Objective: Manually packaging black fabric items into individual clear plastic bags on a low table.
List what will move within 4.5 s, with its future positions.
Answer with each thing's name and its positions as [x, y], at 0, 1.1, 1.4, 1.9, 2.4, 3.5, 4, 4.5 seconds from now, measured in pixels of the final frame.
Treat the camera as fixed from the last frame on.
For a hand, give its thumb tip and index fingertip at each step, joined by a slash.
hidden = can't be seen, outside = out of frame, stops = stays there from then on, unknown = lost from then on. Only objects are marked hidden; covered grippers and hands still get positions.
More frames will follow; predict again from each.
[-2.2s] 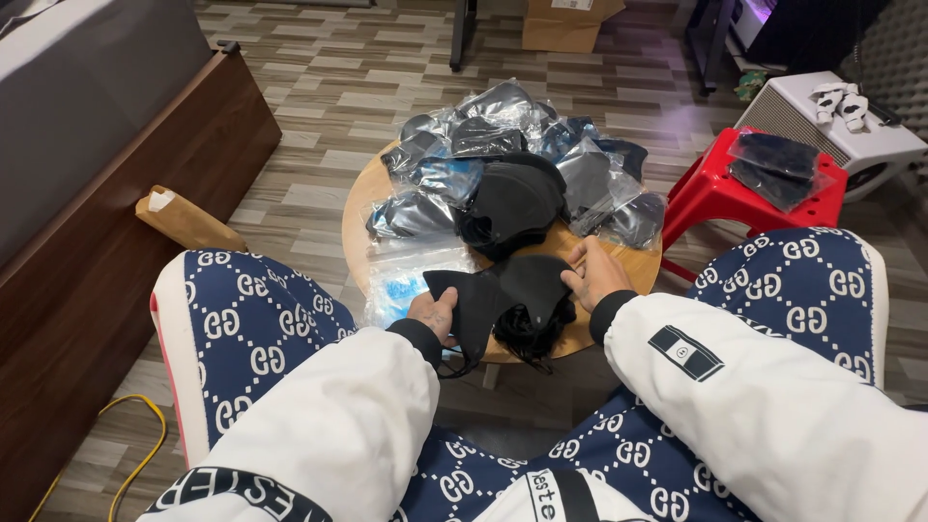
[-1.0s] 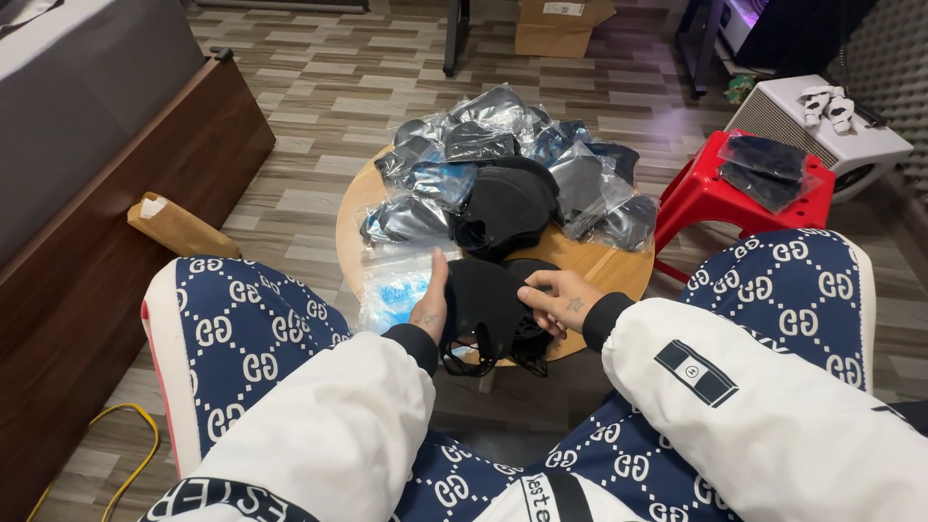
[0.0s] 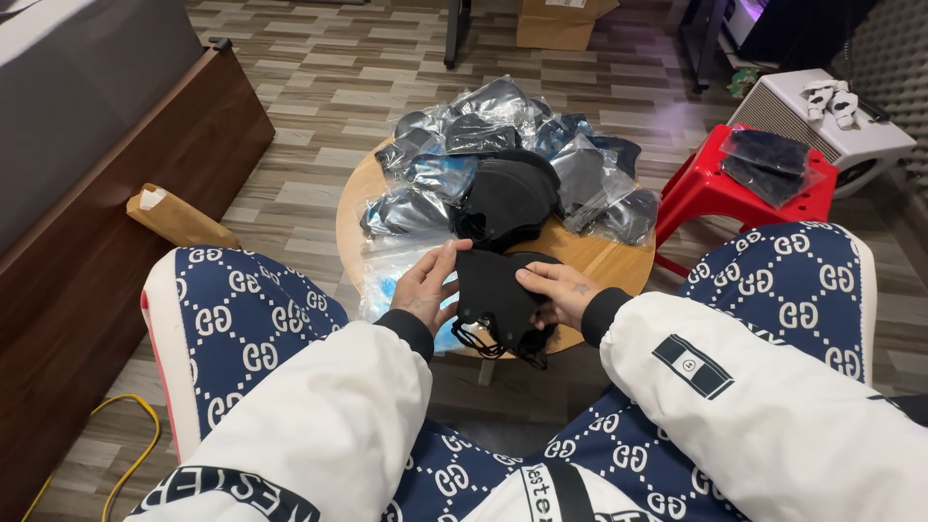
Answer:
stack of black fabric masks: [496, 293] [461, 298] [460, 297] [455, 294] [466, 298] [491, 293] [498, 299] [464, 300]
black fabric mask: hidden [529, 279] [529, 279] [527, 275] [484, 295] hidden hidden hidden
left hand: [454, 244]/[469, 244] [452, 278]/[437, 295] [450, 279]/[437, 294] [436, 274]/[425, 290] [451, 268]/[440, 284] [453, 242]/[472, 239] [458, 242]/[481, 247] [456, 285]/[444, 296]
right hand: [517, 272]/[517, 285] [543, 302]/[542, 291] [551, 293]/[553, 285] [565, 262]/[560, 252] [525, 281]/[524, 276] [523, 274]/[520, 285] [519, 271]/[517, 287] [523, 289]/[527, 285]

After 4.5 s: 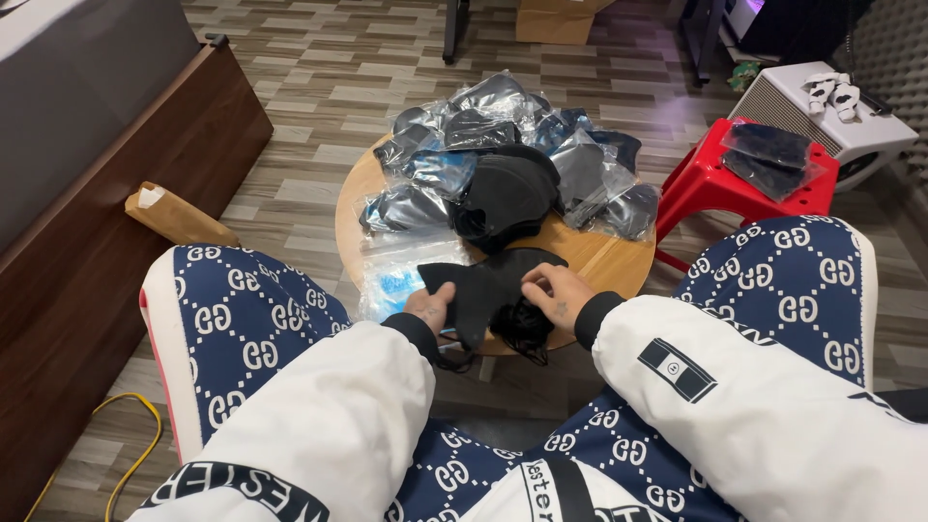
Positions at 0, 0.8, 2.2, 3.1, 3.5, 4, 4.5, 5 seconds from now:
stack of black fabric masks: [465, 296] [464, 292] [477, 300] [484, 284] [493, 288] [471, 293] stops
black fabric mask: [522, 271] [522, 271] [488, 290] hidden hidden hidden hidden hidden
left hand: [457, 281]/[445, 292] [451, 279]/[435, 288] [464, 256]/[471, 286] [439, 233]/[457, 229] [476, 248]/[475, 267] [460, 273]/[445, 288] stops
right hand: [525, 284]/[529, 281] [531, 302]/[529, 293] [520, 282]/[527, 277] [521, 266]/[516, 278] [522, 261]/[516, 275] [542, 285]/[544, 267] [535, 302]/[538, 288] [547, 290]/[548, 280]

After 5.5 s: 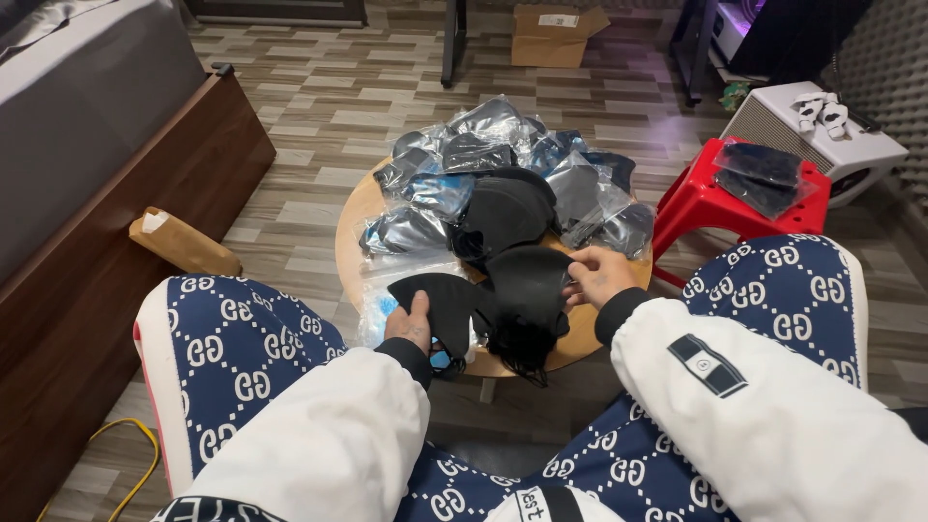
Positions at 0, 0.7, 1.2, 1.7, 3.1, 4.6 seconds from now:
stack of black fabric masks: [442, 306] [471, 314] [484, 315] [486, 310] [455, 312] [467, 318]
black fabric mask: [528, 281] [479, 308] hidden hidden hidden hidden
black fabric mask: hidden hidden hidden hidden [521, 293] [474, 306]
left hand: [427, 290]/[414, 307] [469, 286]/[468, 302] [465, 283]/[460, 308] [443, 265]/[464, 259] [453, 292]/[437, 305] [449, 286]/[446, 297]
right hand: [571, 269]/[565, 263] [524, 303]/[521, 295] [513, 296]/[514, 308] [513, 291]/[511, 303] [523, 337]/[527, 318] [517, 299]/[519, 292]

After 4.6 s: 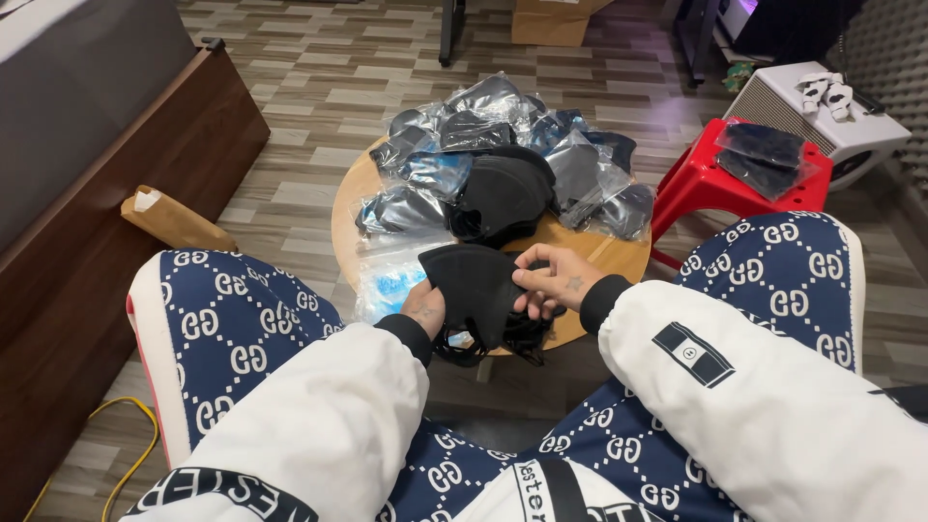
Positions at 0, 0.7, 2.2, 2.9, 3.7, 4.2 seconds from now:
stack of black fabric masks: [467, 294] [474, 295] [459, 295] [460, 298] [445, 287] [471, 301]
black fabric mask: hidden hidden [514, 276] [514, 276] [520, 261] [481, 291]
left hand: [449, 262]/[446, 274] [463, 247]/[461, 276] [441, 280]/[429, 292] [446, 278]/[432, 288] [439, 266]/[422, 284] [470, 276]/[464, 280]
right hand: [519, 275]/[520, 268] [517, 275]/[520, 288] [521, 293]/[523, 278] [527, 301]/[526, 292] [558, 246]/[556, 234] [517, 275]/[524, 273]

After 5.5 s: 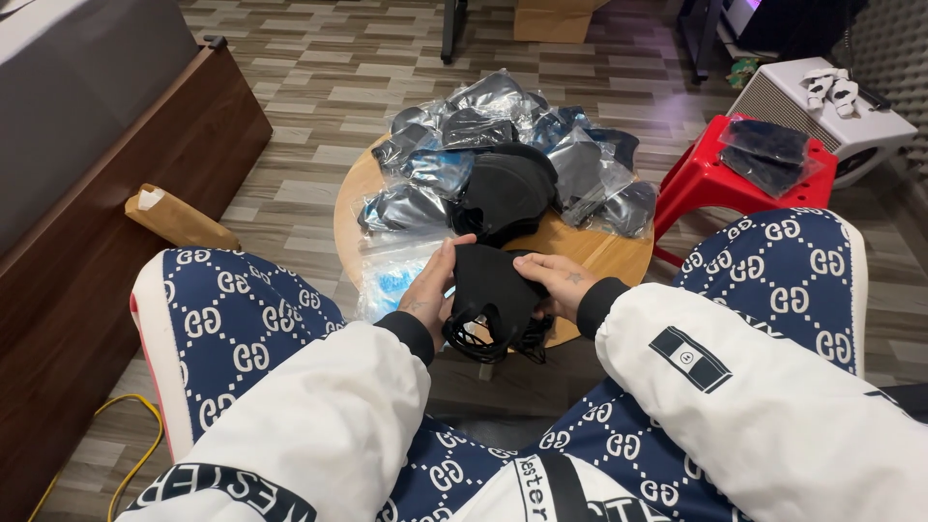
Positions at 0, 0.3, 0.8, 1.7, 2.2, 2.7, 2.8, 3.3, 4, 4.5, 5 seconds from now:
stack of black fabric masks: [490, 287] [488, 290] [454, 293] [457, 293] [445, 285] [471, 295] [475, 297] [479, 297] [487, 283] [489, 284] [458, 289]
black fabric mask: hidden hidden [516, 274] [516, 274] [530, 272] [481, 284] [483, 286] [486, 289] hidden hidden hidden
left hand: [444, 236]/[471, 235] [437, 232]/[472, 236] [445, 277]/[431, 286] [451, 272]/[427, 284] [427, 270]/[416, 279] [461, 261]/[455, 268] [464, 267]/[458, 269] [466, 237]/[457, 271] [437, 231]/[463, 226] [452, 238]/[469, 249] [454, 274]/[439, 283]
right hand: [514, 261]/[510, 275] [514, 263]/[510, 274] [528, 285]/[527, 273] [532, 299]/[532, 295] [566, 240]/[560, 231] [522, 268]/[522, 261] [520, 267]/[525, 263] [521, 269]/[527, 264] [518, 256]/[510, 271] [517, 254]/[509, 270] [518, 288]/[523, 282]

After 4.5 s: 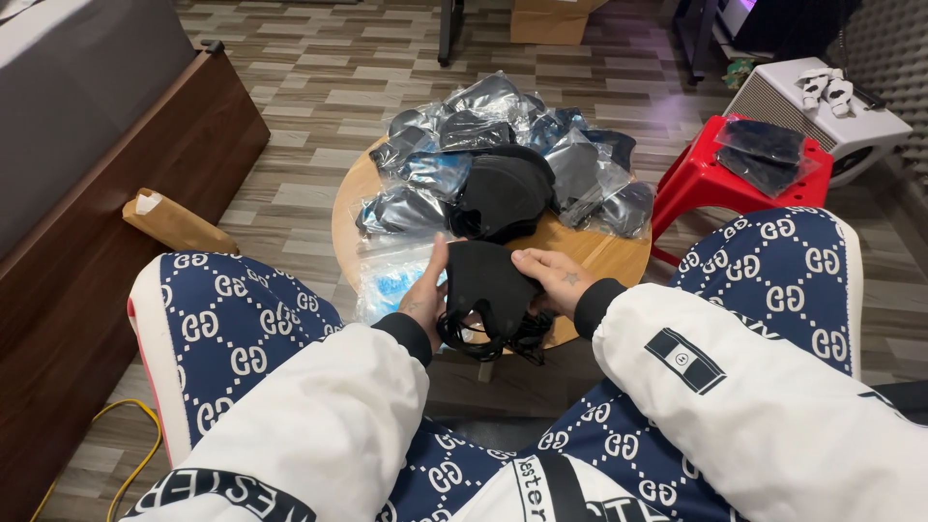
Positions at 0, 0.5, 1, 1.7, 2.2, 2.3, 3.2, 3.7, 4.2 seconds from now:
stack of black fabric masks: [487, 284] [456, 290] [456, 288] [458, 288] [458, 289] [456, 287] [472, 293] [480, 293] [486, 286]
black fabric mask: hidden [516, 275] [516, 275] [516, 275] [526, 278] [530, 267] [485, 286] [489, 289] hidden
left hand: [450, 238]/[467, 249] [452, 275]/[438, 284] [450, 270]/[428, 278] [449, 274]/[430, 280] [449, 272]/[429, 279] [448, 270]/[429, 279] [469, 271]/[465, 275] [471, 255]/[463, 276] [437, 236]/[461, 232]
right hand: [515, 255]/[507, 271] [516, 288]/[521, 283] [518, 308]/[524, 290] [536, 287]/[544, 278] [561, 262]/[564, 257] [566, 250]/[568, 245] [517, 271]/[525, 272] [514, 267]/[521, 261] [513, 260]/[510, 277]

